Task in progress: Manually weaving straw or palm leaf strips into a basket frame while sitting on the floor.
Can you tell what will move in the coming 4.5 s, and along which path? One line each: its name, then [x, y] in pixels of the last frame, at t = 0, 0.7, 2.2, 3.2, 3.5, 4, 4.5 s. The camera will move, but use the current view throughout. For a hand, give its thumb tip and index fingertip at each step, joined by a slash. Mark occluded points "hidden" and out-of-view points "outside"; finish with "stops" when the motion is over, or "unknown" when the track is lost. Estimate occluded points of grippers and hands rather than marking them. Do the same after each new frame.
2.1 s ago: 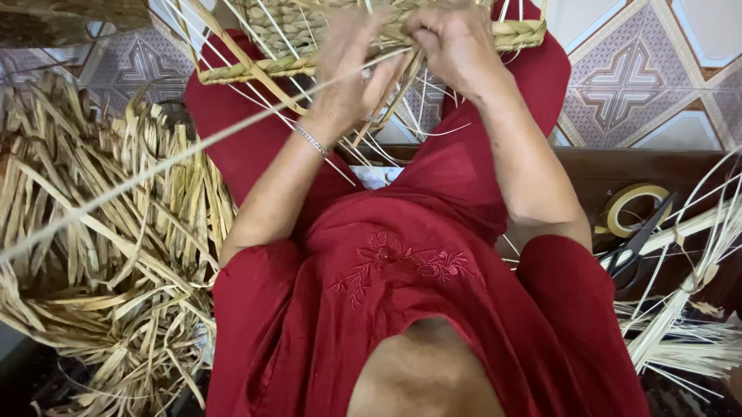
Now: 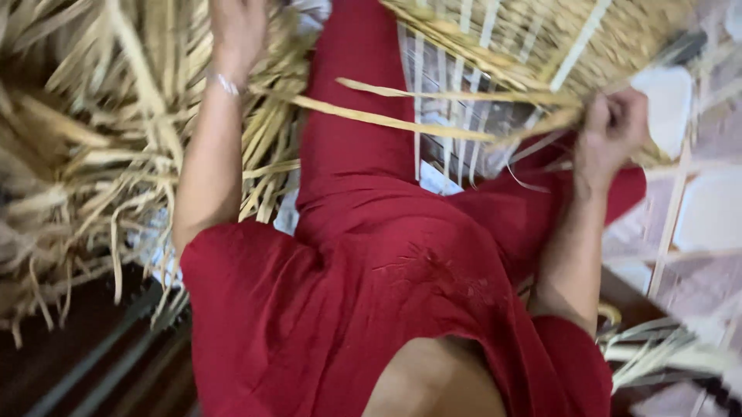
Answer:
woven straw basket frame: [545, 58] [543, 66] [549, 64] [564, 60] [559, 66] stops
long dried straw strip: hidden [423, 35] [428, 41] [487, 29] hidden hidden hidden
left hand: outside/[286, 1] [555, 122]/[574, 105] [494, 100]/[501, 97] [545, 54]/[555, 71] [567, 95]/[579, 65] [520, 94]/[517, 83] [490, 149]/[539, 134]
right hand: [602, 96]/[606, 99] [599, 102]/[604, 104] [587, 97]/[585, 82] [585, 84]/[596, 82] [578, 92]/[580, 93] [566, 86]/[569, 95] [575, 82]/[588, 69]

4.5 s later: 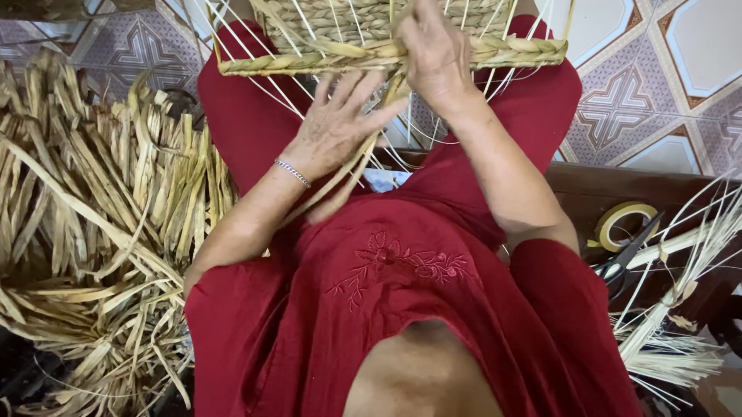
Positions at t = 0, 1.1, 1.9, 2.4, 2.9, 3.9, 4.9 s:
left hand: [380, 132]/[405, 99] [348, 33]/[354, 26] [367, 32]/[369, 30] [363, 58]/[364, 70] [231, 49]/[257, 45] [353, 76]/[358, 62] [344, 61]/outside
right hand: [416, 33]/[412, 18] [415, 18]/outside [408, 38]/[401, 23] [389, 23]/[401, 21] [388, 23]/[404, 3] [390, 42]/[390, 33] [393, 54]/[374, 56]

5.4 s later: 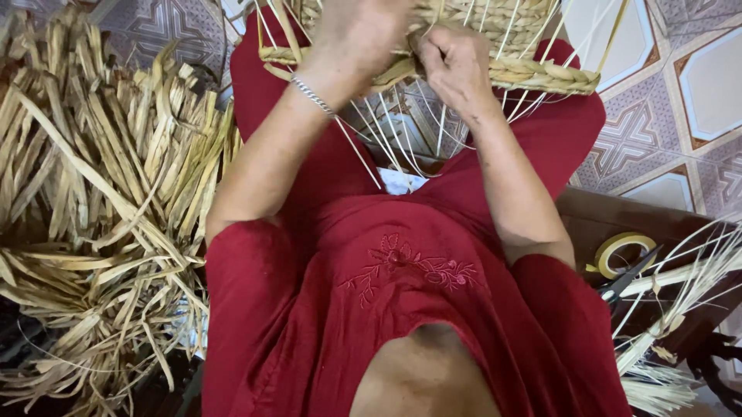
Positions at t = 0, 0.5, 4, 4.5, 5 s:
woven straw basket frame: [427, 30] [418, 31] [433, 23] [438, 18] [421, 22]
left hand: [398, 31]/[402, 15] [314, 104]/[293, 109] [210, 89]/[205, 86] unknown
right hand: [417, 44]/[423, 58] [418, 32]/[424, 31] [427, 34]/[433, 35] [430, 35]/[433, 36] [425, 39]/[425, 43]

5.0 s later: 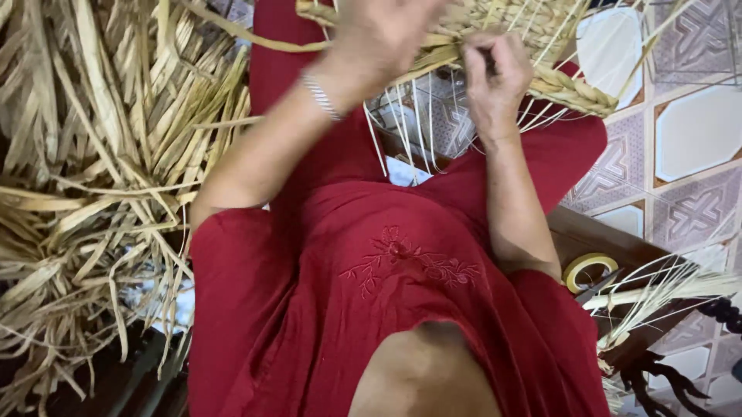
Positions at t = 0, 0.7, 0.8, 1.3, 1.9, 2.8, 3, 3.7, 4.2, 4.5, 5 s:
long dried straw strip: hidden [334, 3] [335, 0] outside hidden hidden hidden hidden hidden hidden hidden
left hand: [441, 20]/[452, 0] [436, 54]/[443, 39] [426, 78]/[420, 56] [404, 18]/[398, 1] [437, 1]/[426, 1] [396, 52]/[392, 43] [390, 74]/[389, 59] [366, 71]/[373, 48] [388, 24]/[395, 10] [404, 18]/[400, 17] [380, 44]/[402, 57]
right hand: [469, 46]/[469, 51] [466, 32]/[477, 23] [463, 31]/[485, 11] [443, 54]/[444, 33] [460, 39]/[454, 43] [445, 38]/[445, 43] [448, 30]/[448, 35] [448, 30]/outside [424, 46]/[424, 40] [438, 40]/[437, 39] [430, 28]/[430, 19]

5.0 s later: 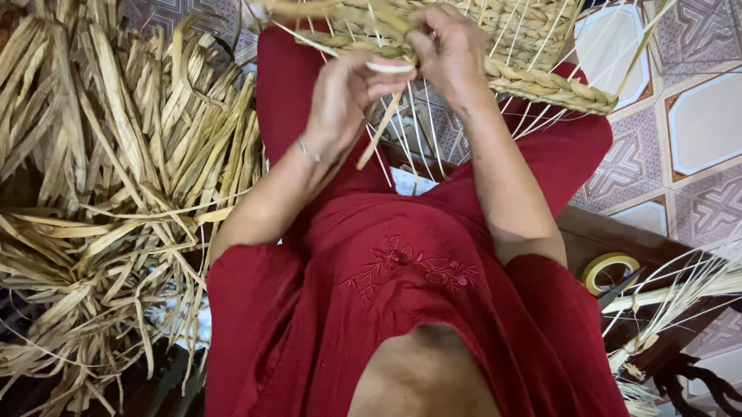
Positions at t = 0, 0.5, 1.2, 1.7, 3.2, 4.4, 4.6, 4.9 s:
left hand: [363, 50]/[386, 61] [349, 42]/[345, 27] [365, 91]/[353, 86] [343, 66]/[348, 62] [344, 44]/[335, 35] [338, 13]/[334, 13] outside/[331, 1] [290, 25]/[324, 35]
right hand: [413, 32]/[412, 23] [407, 33]/[408, 41] [396, 32]/[388, 25] [395, 46]/[386, 29] [388, 26]/[393, 36] [376, 31]/[376, 29] [379, 28]/[380, 30] [376, 17]/[368, 2]

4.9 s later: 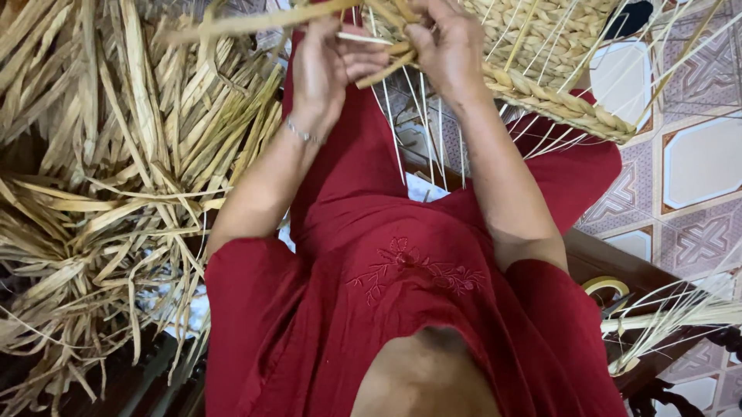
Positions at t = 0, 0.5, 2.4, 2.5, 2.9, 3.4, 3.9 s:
woven straw basket frame: [501, 49] [498, 46] [513, 36] [509, 38] [500, 41] stops
left hand: [331, 21]/[361, 36] outside outside unknown
right hand: [414, 26]/[409, 10] [403, 35]/[392, 33] [436, 9]/outside [435, 5]/outside [411, 22]/[398, 11] [399, 32]/[396, 26] [403, 36]/[399, 27]

